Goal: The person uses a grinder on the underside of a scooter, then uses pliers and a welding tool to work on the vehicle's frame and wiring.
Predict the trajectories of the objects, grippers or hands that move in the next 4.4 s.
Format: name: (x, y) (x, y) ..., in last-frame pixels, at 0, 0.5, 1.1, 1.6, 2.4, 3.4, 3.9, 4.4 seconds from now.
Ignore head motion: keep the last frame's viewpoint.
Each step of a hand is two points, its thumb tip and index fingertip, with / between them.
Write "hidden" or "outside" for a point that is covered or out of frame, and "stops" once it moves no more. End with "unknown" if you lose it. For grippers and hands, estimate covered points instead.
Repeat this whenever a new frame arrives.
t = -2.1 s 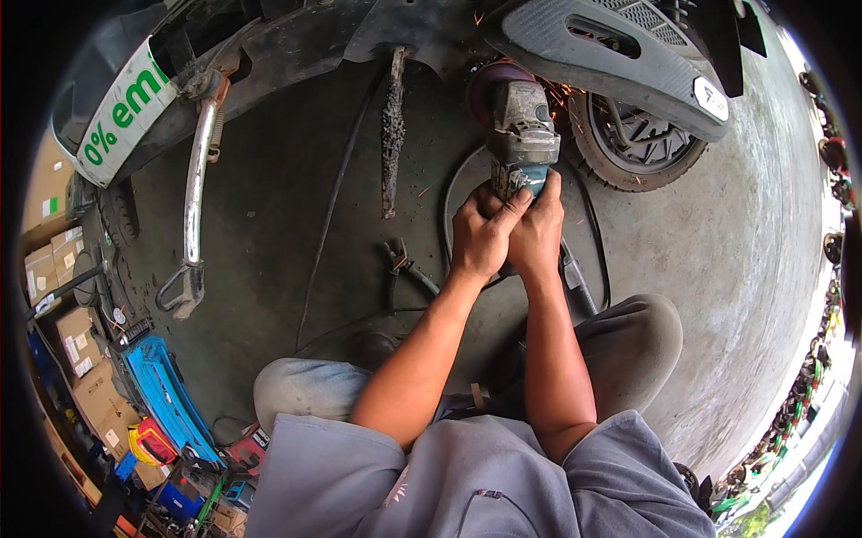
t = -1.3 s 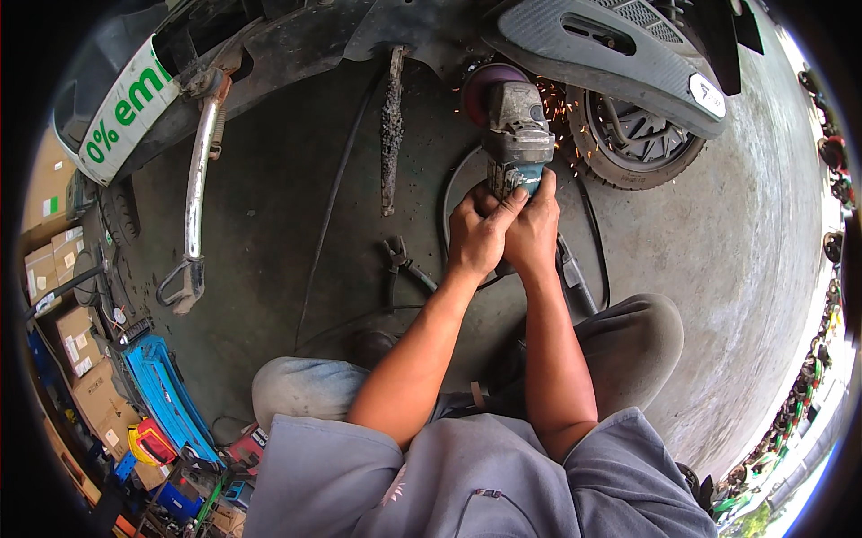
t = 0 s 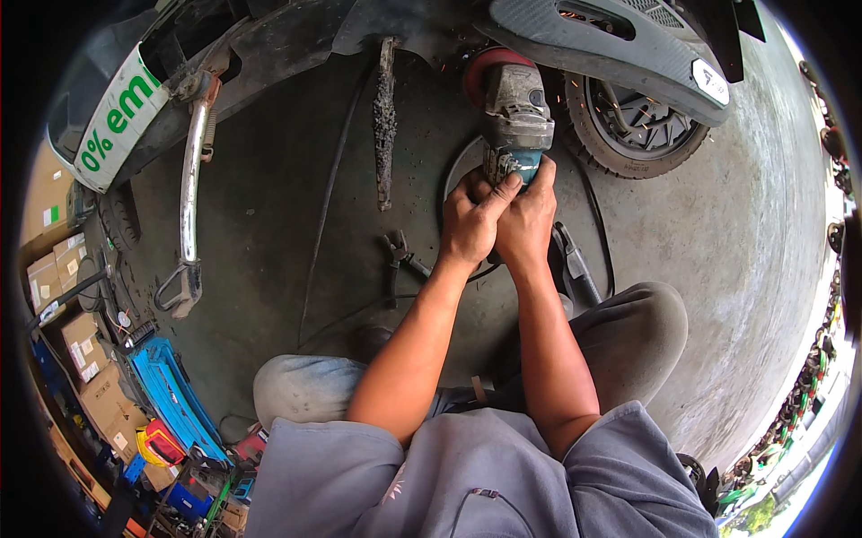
teal and grey angle grinder with red disc: (516, 137) (513, 137) (509, 138) (524, 146) (498, 148) (504, 137) (514, 142) (516, 142)
left hand: (516, 177)/(510, 178) (513, 173)/(502, 182) (508, 177)/(504, 181) (518, 187)/(510, 198) (492, 184)/(496, 182) (501, 176)/(498, 176) (512, 179)/(506, 174) (513, 179)/(494, 179)
right hand: (483, 176)/(530, 159) (477, 175)/(522, 162) (476, 178)/(520, 168) (486, 183)/(531, 178) (474, 190)/(518, 169) (475, 180)/(519, 159) (477, 180)/(526, 160) (469, 176)/(519, 164)

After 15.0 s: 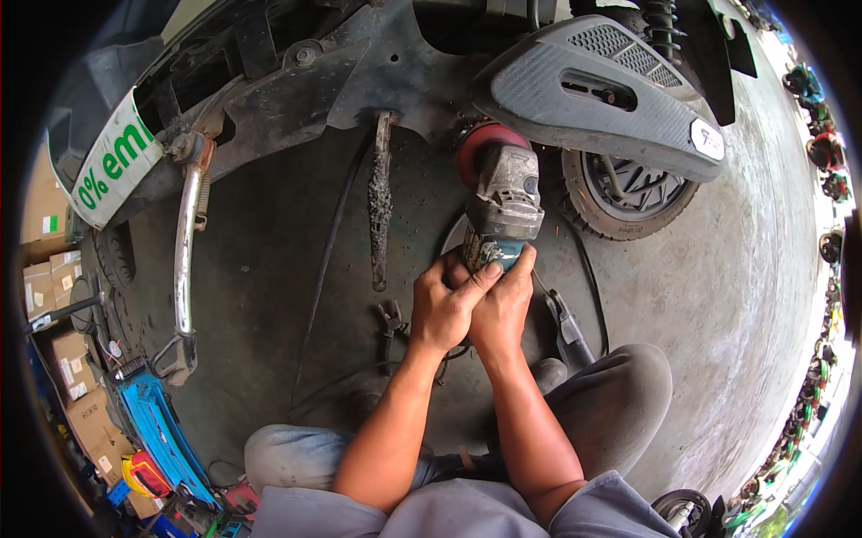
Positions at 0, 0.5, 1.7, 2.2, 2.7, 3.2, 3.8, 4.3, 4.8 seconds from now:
teal and grey angle grinder with red disc: (501, 225) (520, 240) (502, 218) (507, 213) (506, 207) (440, 318) (206, 488) (161, 471) (187, 460)
left hand: (493, 263)/(481, 270) (508, 277)/(499, 276) (490, 259)/(481, 270) (498, 254)/(486, 265) (505, 254)/(487, 273) (459, 347)/(444, 333) outside/(214, 443) (142, 486)/(140, 454) (169, 460)/(167, 429)

